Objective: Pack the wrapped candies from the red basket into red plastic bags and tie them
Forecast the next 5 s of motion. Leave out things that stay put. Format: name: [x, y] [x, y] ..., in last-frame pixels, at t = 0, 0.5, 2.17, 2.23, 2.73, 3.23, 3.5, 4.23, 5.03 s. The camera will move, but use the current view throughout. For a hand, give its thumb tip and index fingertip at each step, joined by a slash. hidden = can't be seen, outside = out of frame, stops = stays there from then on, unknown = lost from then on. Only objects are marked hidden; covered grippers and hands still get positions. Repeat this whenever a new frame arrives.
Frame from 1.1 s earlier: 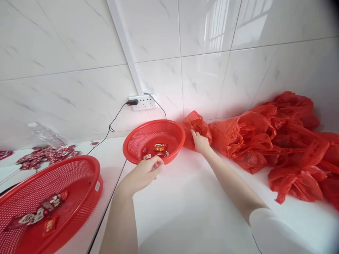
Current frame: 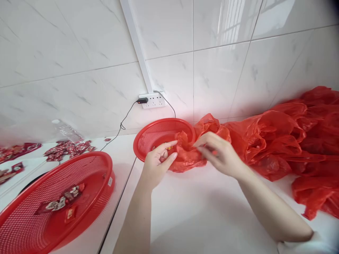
red perforated plastic basket: [163, 139] [163, 139] [163, 139] [163, 139] [163, 139] [163, 139] [163, 139] [160, 133] [169, 133]
red plastic bag: [185, 154] [169, 189] [184, 181] [185, 181] [194, 185] [188, 180] [186, 185] [191, 201] [191, 201]
red snack packets: [170, 146] [170, 146] [170, 146] [170, 146] [170, 146] [170, 146] [170, 146] [170, 161] [187, 148]
bunch of wrapped candies: [165, 153] [165, 153] [165, 153] [165, 153] [165, 153] [165, 153] [165, 153] [160, 157] [169, 159]
left hand: [176, 153]/[175, 142] [161, 156]/[162, 144] [161, 170]/[163, 161] [165, 169]/[166, 158] [177, 194]/[183, 191] [181, 177]/[174, 183] [160, 156]/[173, 167] [171, 172]/[171, 165] [173, 174]/[175, 169]
right hand: [202, 148]/[196, 148] [207, 141]/[205, 142] unknown

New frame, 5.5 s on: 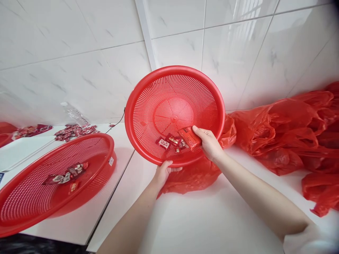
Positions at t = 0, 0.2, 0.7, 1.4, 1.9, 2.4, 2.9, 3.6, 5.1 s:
red perforated plastic basket: [174, 116] [177, 116] [178, 117] [176, 116] [163, 109] [164, 102] [165, 95] [164, 110] [153, 111]
red snack packets: [190, 138] [187, 132] [205, 117] [183, 140] [185, 145] [187, 166] stops
bunch of wrapped candies: [172, 143] [171, 143] [173, 144] [170, 144] [167, 141] [173, 143] [179, 154] [189, 178] [189, 178]
left hand: [173, 160]/[177, 157] [173, 161]/[177, 157] [173, 161]/[177, 157] [173, 161]/[177, 156] [169, 156]/[171, 150] unknown
right hand: [193, 127]/[188, 137] [194, 126]/[191, 139] [205, 123]/[201, 123] [181, 151]/[181, 134] [188, 147]/[184, 146] [181, 152]/[178, 138] [182, 148]/[178, 146] [180, 149]/[178, 151] [189, 132]/[187, 132]

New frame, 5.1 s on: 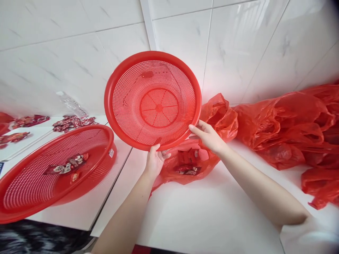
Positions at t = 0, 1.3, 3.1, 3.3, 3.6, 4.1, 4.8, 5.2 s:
red perforated plastic basket: [154, 102] [123, 106] [52, 172] stops
red plastic bag: [186, 164] [186, 164] [186, 164] [186, 164] [188, 167] [187, 164] [202, 153] [207, 154]
left hand: [160, 144]/[160, 145] [156, 142]/[158, 142] [160, 146]/[160, 144] [161, 145]/[160, 144] [163, 159]/[154, 163] [165, 164]/[165, 165] [177, 129]/[173, 118] [196, 142]/[189, 141]
right hand: [191, 124]/[188, 125] [194, 135]/[184, 141] unknown

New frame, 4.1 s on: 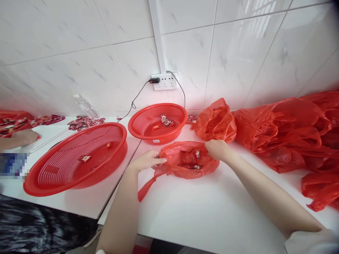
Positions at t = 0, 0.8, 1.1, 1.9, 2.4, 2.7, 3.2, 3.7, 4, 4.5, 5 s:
red plastic bag: [188, 160] [199, 141] [204, 144] [197, 150] [199, 163] [197, 163] [187, 149] [190, 149] [190, 151] [196, 147] [187, 153]
left hand: [168, 161]/[168, 163] [180, 127]/[176, 118] [196, 139]/[190, 138] [192, 128]/[189, 135] [197, 149]/[188, 147] [195, 140]/[195, 153] [186, 124]/[196, 125] [193, 140]/[200, 137] [188, 124]/[194, 128] [188, 126]/[194, 120] [185, 127]/[191, 125]
right hand: [208, 151]/[209, 153] [185, 138]/[186, 110] [194, 121]/[192, 113] [197, 124]/[209, 132] [183, 157]/[183, 153] [191, 131]/[187, 128] [208, 120]/[204, 122] [200, 142]/[187, 123] [196, 144]/[184, 128] [200, 120]/[199, 123] [198, 136]/[195, 135]

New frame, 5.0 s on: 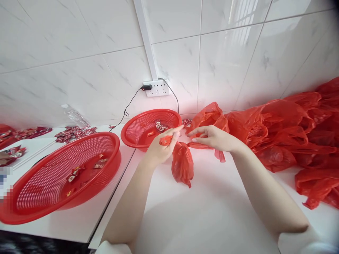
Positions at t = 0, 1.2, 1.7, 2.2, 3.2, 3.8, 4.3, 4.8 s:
red plastic bag: [182, 162] [208, 161] [296, 160] outside outside hidden hidden hidden
red plastic bag: hidden hidden hidden hidden hidden [185, 140] [171, 120] [159, 128]
red plastic bag stuffed with bags: [210, 121] [210, 121] [210, 121] [210, 121] [208, 129] [205, 154] [201, 149] [197, 139]
left hand: [179, 134]/[185, 132] [165, 141]/[164, 137] [165, 138]/[164, 138] [170, 141]/[170, 143] [171, 142]/[172, 144] [188, 151]/[183, 156] [171, 127]/[176, 125] [149, 122]/[148, 126]
right hand: [193, 142]/[190, 141] [211, 152]/[208, 154] unknown

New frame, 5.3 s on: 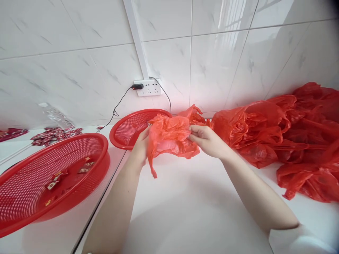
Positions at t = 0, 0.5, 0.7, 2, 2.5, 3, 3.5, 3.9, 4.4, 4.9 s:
red perforated plastic basket: [139, 130] [139, 130] [139, 130] [139, 130] [139, 130] [139, 130] [139, 130] [142, 124] [153, 113] [177, 116]
red plastic bag: [171, 138] [182, 145] [170, 147] [174, 161] [176, 161] [178, 167] [175, 166] stops
bunch of wrapped candies: [153, 127] [153, 127] [153, 127] [153, 127] [153, 127] [153, 127] [153, 127] [149, 121] [167, 135] [175, 144]
left hand: [161, 135]/[163, 135] [178, 153]/[183, 157] [177, 153]/[176, 162] [166, 165]/[164, 160] [165, 166]/[163, 162] [143, 137]/[167, 150] [137, 141]/[159, 146] [153, 153]/[153, 149] [159, 156]/[161, 152] [169, 161]/[171, 159]
right hand: [185, 137]/[185, 141] [184, 139]/[192, 146] [182, 138]/[185, 145] [196, 166]/[183, 152] [190, 166]/[182, 161] [176, 170]/[164, 164] [173, 174]/[165, 158] [175, 155]/[170, 151] [172, 157]/[170, 144] [169, 154]/[170, 139]

